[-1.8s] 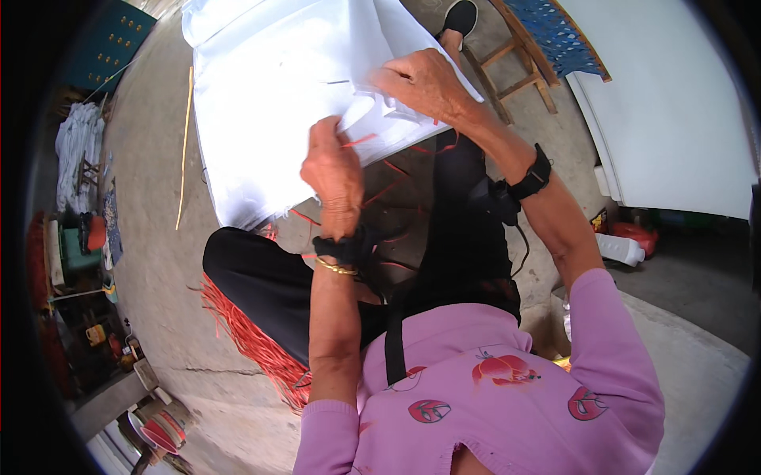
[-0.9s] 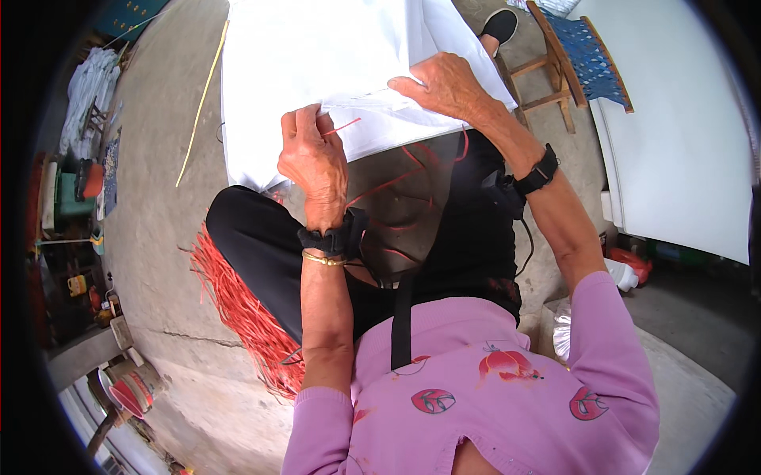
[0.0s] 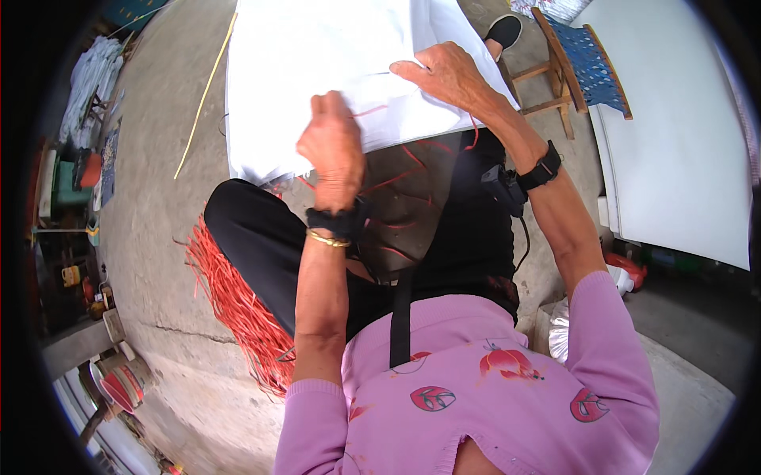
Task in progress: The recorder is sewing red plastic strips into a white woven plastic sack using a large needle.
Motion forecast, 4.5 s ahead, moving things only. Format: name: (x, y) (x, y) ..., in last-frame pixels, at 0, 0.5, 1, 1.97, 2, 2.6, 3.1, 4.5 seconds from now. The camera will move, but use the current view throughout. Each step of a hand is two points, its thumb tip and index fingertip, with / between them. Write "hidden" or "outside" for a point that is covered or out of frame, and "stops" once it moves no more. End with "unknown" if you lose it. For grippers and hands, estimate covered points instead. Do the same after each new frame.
white woven plastic sack: (339, 65) (326, 64) (332, 63) (339, 52) (338, 52) (329, 52) (318, 56) (332, 54)
large metal needle: (378, 74) (362, 71) (344, 73) (346, 69) (343, 72) (327, 68) (325, 86) (336, 85)
red plastic strip: (474, 133) (470, 137) (466, 141) (451, 133) (449, 131) (445, 91) (441, 82) (455, 122)
red plastic strip: (370, 112) (402, 100) (356, 113) (321, 103) (316, 108) (377, 108) (387, 107) (323, 104)
left hand: (356, 108)/(345, 96) (384, 87)/(382, 81) (343, 113)/(317, 81) (306, 98)/(300, 86) (298, 100)/(293, 92) (357, 94)/(346, 78) (362, 96)/(363, 83) (342, 109)/(338, 98)
right hand: (400, 68)/(438, 76) (372, 58)/(395, 88) (372, 71)/(414, 79) (373, 65)/(402, 84) (373, 66)/(404, 83) (355, 59)/(378, 84) (348, 68)/(386, 86) (360, 72)/(397, 75)

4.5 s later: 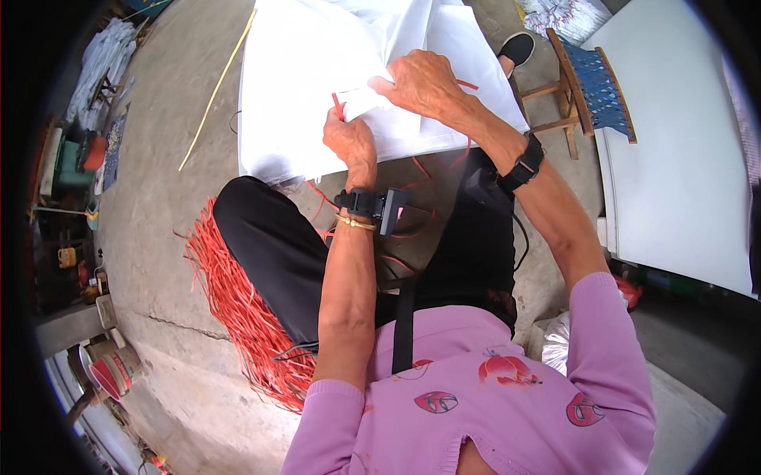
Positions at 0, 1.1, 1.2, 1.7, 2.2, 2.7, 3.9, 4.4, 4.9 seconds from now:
white woven plastic sack: (351, 59) (359, 49) (362, 47) (363, 52) (359, 58) (359, 43) (366, 15) (347, 19) outside
large metal needle: (353, 90) hidden hidden (364, 74) hidden hidden hidden hidden hidden
red plastic strip: (467, 137) (464, 137) (466, 139) (463, 130) (466, 135) (457, 153) (393, 78) (400, 167) outside
red plastic strip: (338, 108) (332, 69) (336, 79) (352, 104) (382, 94) hidden (361, 117) (351, 129) (337, 39)
left hand: (356, 114)/(353, 104) (372, 71)/(369, 60) (375, 79)/(373, 69) (386, 98)/(384, 100) (376, 109)/(371, 99) (371, 80)/(366, 64) (337, 53)/(346, 52) (325, 72)/(325, 73) unknown
right hand: (379, 80)/(414, 85) (373, 73)/(416, 84) (371, 80)/(416, 88) (381, 72)/(417, 71) (398, 102)/(425, 87) (392, 56)/(409, 53) (419, 144)/(413, 151) (489, 259)/(495, 278) (560, 278)/(554, 282)

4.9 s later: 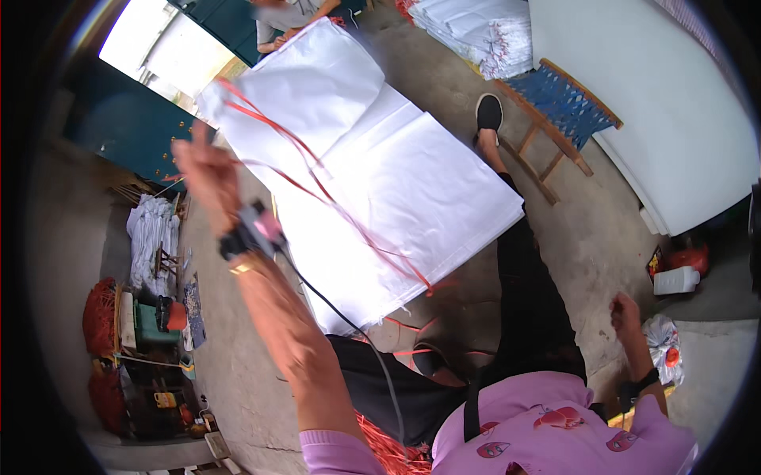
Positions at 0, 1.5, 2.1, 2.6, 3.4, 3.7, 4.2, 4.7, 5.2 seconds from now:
white woven plastic sack: (392, 214) (392, 214) (392, 214) (392, 214) (387, 220) (380, 211) (373, 209) (375, 195) (375, 193)
large metal needle: hidden (459, 279) (452, 279) (464, 252) (480, 209) (462, 213) (462, 193) (461, 172) (438, 194)
red plastic strip: (339, 214) (420, 295) (391, 299) (389, 299) (493, 305) (519, 247) (515, 252) (510, 249) (490, 240)
left hand: (189, 142)/(210, 126) (416, 280)/(423, 275) (449, 289)/(456, 289) (449, 287)/(455, 290) (429, 282)/(434, 284) (442, 255)/(435, 250) (440, 233)/(436, 234) (438, 233)/(428, 227) (412, 206)/(418, 203)
right hand: (623, 295)/(619, 301) (467, 285)/(469, 290) (466, 276)/(469, 274) (464, 286)/(467, 282) (501, 214)/(509, 218) (479, 206)/(492, 202) (480, 200)/(495, 197) (490, 181)/(485, 171) (462, 186)/(455, 173)

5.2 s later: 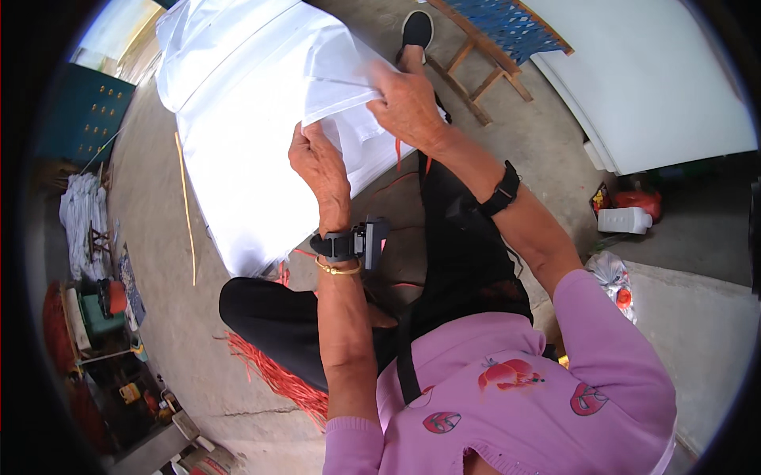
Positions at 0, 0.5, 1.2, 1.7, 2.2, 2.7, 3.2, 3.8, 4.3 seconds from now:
white woven plastic sack: (291, 119) (282, 129) (272, 140) (276, 142) (258, 148) (255, 160) (253, 170) stops
large metal needle: (353, 106) (320, 136) (328, 128) (308, 139) (288, 149) (280, 173) (281, 187) (278, 192) (280, 181)
red plastic strip: (414, 157) (397, 185) (405, 188) (428, 155) (379, 182) (372, 179) (406, 189) (378, 173) (374, 171)
left hand: (321, 121)/(329, 118) (305, 142)/(313, 144) (313, 141)/(313, 129) (308, 168)/(305, 160) (301, 167)/(285, 156) (307, 171)/(301, 168) (277, 200)/(273, 195) (264, 213)/(255, 215) (277, 196)/(278, 195)
right hand: (380, 95)/(372, 79) (338, 143)/(342, 134) (334, 115)/(374, 135) (350, 112)/(384, 113) (308, 138)/(346, 145) (300, 162)/(335, 154) (291, 174)/(331, 156) (290, 174)/(325, 147) (283, 169)/(322, 148)

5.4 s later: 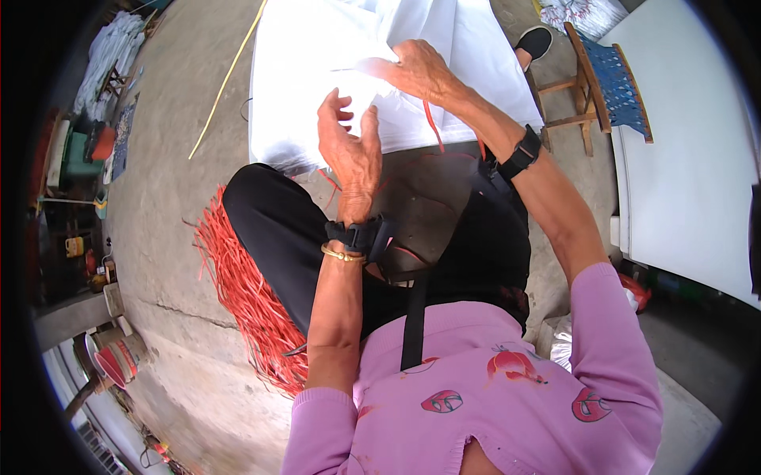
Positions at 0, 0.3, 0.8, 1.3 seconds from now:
red plastic strip: (435, 127) (463, 128) (452, 135) (464, 122)
left hand: (378, 104)/(350, 89) (360, 101)/(355, 93) (372, 84)/(366, 70) (379, 90)/(377, 87)
right hand: (366, 72)/(404, 76) (380, 67)/(418, 71) (384, 78)/(414, 75) (376, 62)/(413, 63)

